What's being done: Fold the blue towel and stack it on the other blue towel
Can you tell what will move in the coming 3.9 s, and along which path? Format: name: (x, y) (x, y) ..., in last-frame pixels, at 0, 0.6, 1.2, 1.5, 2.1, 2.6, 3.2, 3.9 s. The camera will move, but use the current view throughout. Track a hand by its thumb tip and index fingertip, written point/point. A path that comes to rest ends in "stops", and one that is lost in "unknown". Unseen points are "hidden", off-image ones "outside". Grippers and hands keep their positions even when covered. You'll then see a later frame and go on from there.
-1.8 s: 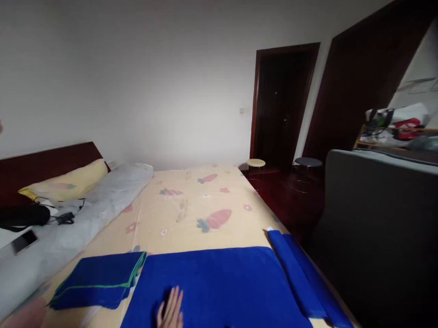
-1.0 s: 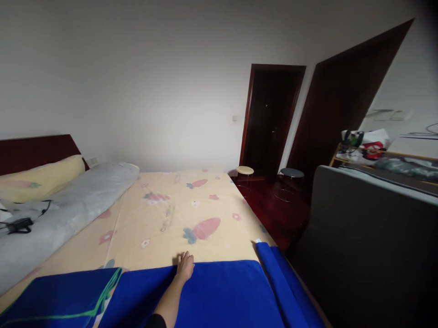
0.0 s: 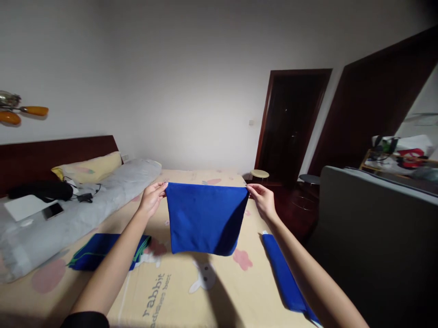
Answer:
plain blue towel: (205, 218) (207, 222) (205, 220) (206, 215) (210, 259) (210, 280) stops
right hand: (248, 186)/(246, 186) (246, 190)/(247, 188) (237, 190)/(240, 195) (234, 186)/(236, 193) (245, 285)/(247, 295) (243, 319)/(239, 310) (229, 318)/(235, 293) (223, 293)/(228, 275)

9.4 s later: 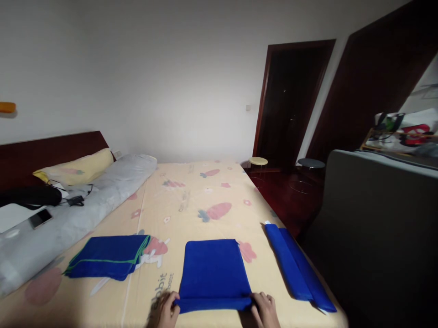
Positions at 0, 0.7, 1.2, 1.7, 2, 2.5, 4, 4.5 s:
plain blue towel: (214, 275) (215, 275) (214, 275) (215, 279) (215, 277) (215, 276) (213, 281) (213, 290)
left hand: (173, 304)/(180, 300) (202, 312)/(204, 296) (176, 310)/(186, 299) (179, 294)/(183, 286) (204, 306)/(211, 293) (182, 307)/(189, 291) (180, 302)/(187, 292) (194, 289)/(197, 275)
right hand: (251, 302)/(249, 296) (232, 310)/(228, 298) (252, 310)/(244, 297) (251, 290)/(249, 282) (219, 303)/(215, 292) (250, 303)/(245, 289) (246, 294)/(239, 284) (231, 287)/(224, 272)

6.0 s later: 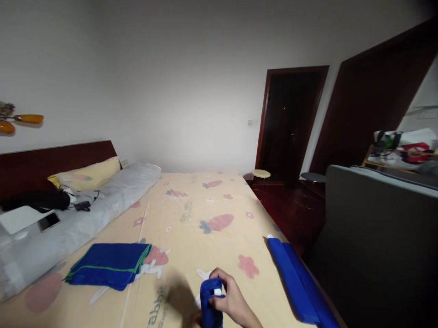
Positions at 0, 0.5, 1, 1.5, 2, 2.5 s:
plain blue towel: (211, 307) (224, 296) (277, 222) (296, 265) stops
right hand: (215, 303)/(213, 284) (234, 280)/(228, 266) (287, 224)/(281, 216) (317, 303)/(312, 291) (301, 289)/(317, 281) (298, 298)/(314, 286)

